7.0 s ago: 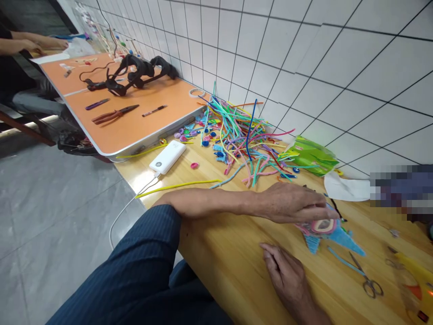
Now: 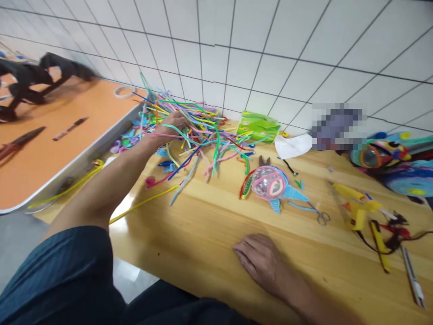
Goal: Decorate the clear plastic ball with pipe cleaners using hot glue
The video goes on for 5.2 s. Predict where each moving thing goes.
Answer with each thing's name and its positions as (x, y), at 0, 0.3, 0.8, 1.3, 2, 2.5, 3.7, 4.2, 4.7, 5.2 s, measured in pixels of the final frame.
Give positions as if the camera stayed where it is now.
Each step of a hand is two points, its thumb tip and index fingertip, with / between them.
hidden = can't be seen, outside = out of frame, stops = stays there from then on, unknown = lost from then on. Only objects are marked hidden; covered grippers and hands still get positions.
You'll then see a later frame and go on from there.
pile of colorful pipe cleaners: (191, 129) (192, 130) (192, 131) (193, 129) (194, 130) (192, 131) (196, 133) stops
left hand: (190, 126)/(190, 126) (187, 128)/(187, 129) (185, 126)/(189, 127) (189, 128)/(197, 124) (189, 129)/(196, 125) (187, 130)/(194, 129) (193, 121)/(201, 108) (190, 123)/(194, 121) (190, 125)/(196, 115) (189, 125)/(192, 123)

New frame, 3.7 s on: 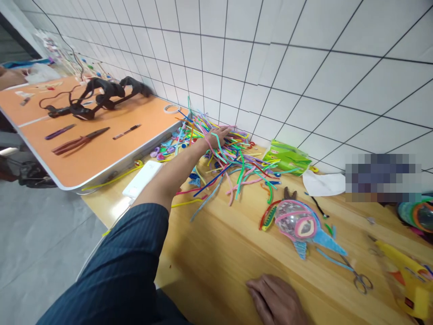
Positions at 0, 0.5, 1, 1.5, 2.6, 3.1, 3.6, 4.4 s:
pile of colorful pipe cleaners: (222, 151) (222, 153) (222, 155) (222, 154) (217, 138) (219, 144) (220, 149) (224, 151)
left hand: (222, 140)/(231, 130) (219, 142)/(223, 141) (219, 144)/(226, 135) (218, 143)/(221, 141) (220, 111)/(221, 114) unknown

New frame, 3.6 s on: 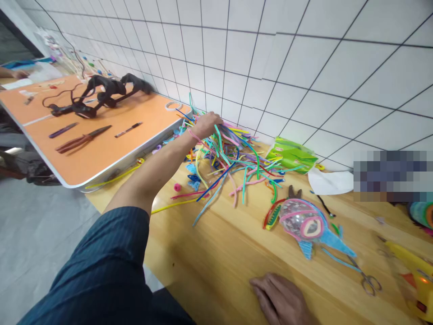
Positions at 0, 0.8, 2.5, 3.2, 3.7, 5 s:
left hand: (217, 126)/(221, 128) (217, 134)/(227, 127) (224, 118)/(228, 118) (206, 144)/(217, 141) (210, 120)/(215, 122) (201, 105)/(207, 107)

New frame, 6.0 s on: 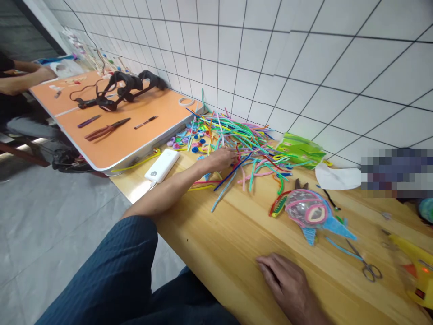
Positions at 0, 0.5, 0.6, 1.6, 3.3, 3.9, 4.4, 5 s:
small yellow-green pipe cleaner coil: hidden (203, 141) (203, 141) (243, 156) (232, 164) (232, 164) (232, 164) hidden
left hand: (236, 160)/(238, 165) (198, 133)/(198, 132) (199, 138)/(198, 136) (244, 160)/(242, 158) (178, 137)/(178, 136) (219, 141)/(223, 134) (226, 118)/(227, 118) (233, 135)/(239, 135)

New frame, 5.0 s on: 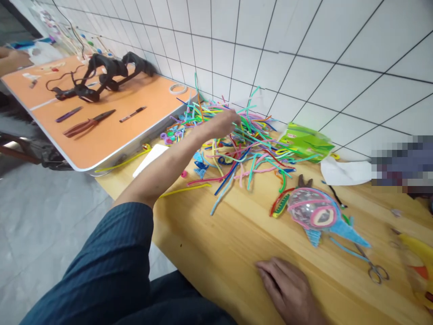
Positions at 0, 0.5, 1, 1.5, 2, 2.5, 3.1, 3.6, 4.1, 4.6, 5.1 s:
left hand: (229, 127)/(235, 127) (232, 142)/(246, 121) (236, 126)/(233, 130) (240, 140)/(234, 143) (232, 120)/(235, 118) (231, 133)/(240, 124) (232, 134)/(237, 131) (233, 138)/(241, 133) (236, 139)/(245, 131) (235, 138)/(242, 132) (236, 137)/(240, 137)
right hand: (264, 266)/(256, 270) (264, 266)/(256, 269) (263, 267)/(256, 269) (263, 267)/(257, 269) (263, 267)/(257, 268) (263, 266)/(257, 268) (262, 265)/(256, 267) (263, 264)/(256, 266) (272, 246)/(262, 244) (250, 129)/(251, 133) (245, 131)/(250, 128)

